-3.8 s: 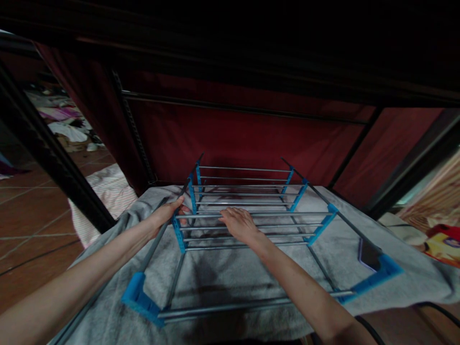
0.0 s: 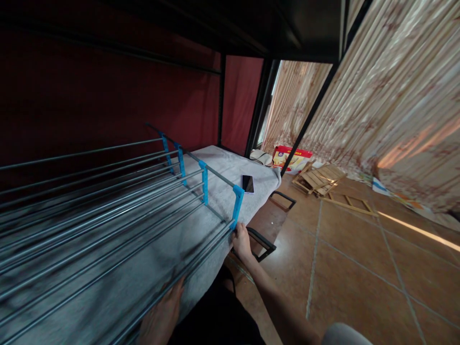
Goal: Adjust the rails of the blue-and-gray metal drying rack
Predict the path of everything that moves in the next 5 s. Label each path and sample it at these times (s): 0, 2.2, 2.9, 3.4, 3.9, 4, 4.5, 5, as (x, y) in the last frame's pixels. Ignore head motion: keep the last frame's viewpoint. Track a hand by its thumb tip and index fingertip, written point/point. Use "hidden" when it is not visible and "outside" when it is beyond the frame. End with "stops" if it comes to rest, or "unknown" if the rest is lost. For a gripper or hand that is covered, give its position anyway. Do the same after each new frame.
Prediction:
blue-and-gray metal drying rack: (122, 218) (126, 217) (116, 226) (113, 246) (129, 238) (131, 238) (134, 234) (128, 240)
right hand: (237, 236)/(231, 230) (233, 238)/(230, 234) (234, 238)/(230, 232) (233, 238)/(233, 237) (226, 263)/(226, 249) (215, 278)/(213, 266) (170, 311)/(163, 312) (167, 315)/(163, 312)

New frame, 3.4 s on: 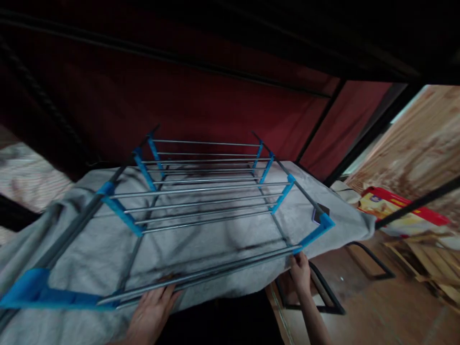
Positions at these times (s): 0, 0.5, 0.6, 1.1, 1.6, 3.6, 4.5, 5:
blue-and-gray metal drying rack: (208, 206) (217, 206) (217, 207) (219, 205) (217, 207) (217, 198) (214, 191) (214, 192)
left hand: (169, 298)/(175, 289) (113, 333)/(107, 329) (107, 325)/(98, 319) (117, 311)/(117, 303) (118, 308)/(120, 302) (215, 225)/(213, 206) (233, 188)/(228, 191) (232, 188)/(228, 190)
right hand: (293, 257)/(291, 257) (279, 277)/(282, 263) (266, 282)/(266, 269) (227, 278)/(221, 274) (226, 279)/(222, 275) (310, 178)/(304, 177) (290, 183)/(287, 184) (289, 183)/(287, 184)

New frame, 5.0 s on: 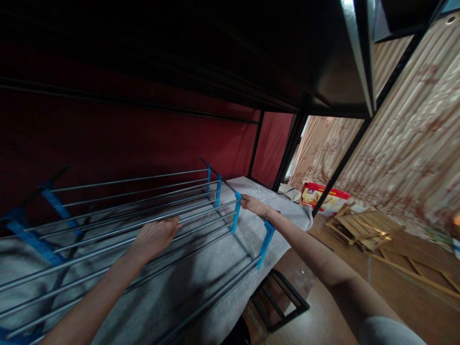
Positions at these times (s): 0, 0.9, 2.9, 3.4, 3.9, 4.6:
blue-and-gray metal drying rack: (157, 238) (157, 236) (153, 254) (142, 264) (162, 259) (159, 259)
left hand: (179, 226)/(177, 228) (180, 225)/(180, 222) (176, 228)/(174, 227) outside outside outside

